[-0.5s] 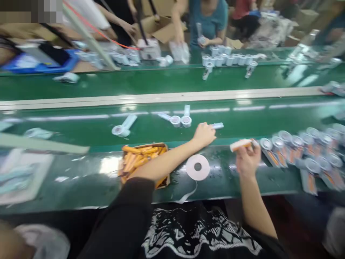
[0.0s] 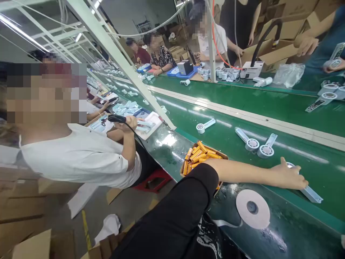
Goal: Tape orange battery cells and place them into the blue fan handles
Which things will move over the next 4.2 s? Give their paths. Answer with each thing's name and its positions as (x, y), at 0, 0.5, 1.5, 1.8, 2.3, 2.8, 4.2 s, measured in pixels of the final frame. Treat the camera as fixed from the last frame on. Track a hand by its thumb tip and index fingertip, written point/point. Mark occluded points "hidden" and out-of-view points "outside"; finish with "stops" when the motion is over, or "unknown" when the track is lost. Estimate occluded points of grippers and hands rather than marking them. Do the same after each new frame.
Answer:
white tape roll: (252, 209) (252, 209) (252, 209) (252, 209) (258, 205) (180, 157) (237, 195)
light blue handheld fan: (304, 186) (294, 189) (308, 189) (307, 190) (328, 183) outside outside
orange battery cell: (338, 218) (327, 203) hidden hidden (337, 195) outside outside
left hand: (290, 175)/(299, 180) (309, 191)/(294, 180) (327, 199)/(321, 189) (290, 210)/(297, 203) (249, 220)/(252, 210) (185, 169)/(183, 159) (234, 207)/(248, 204)

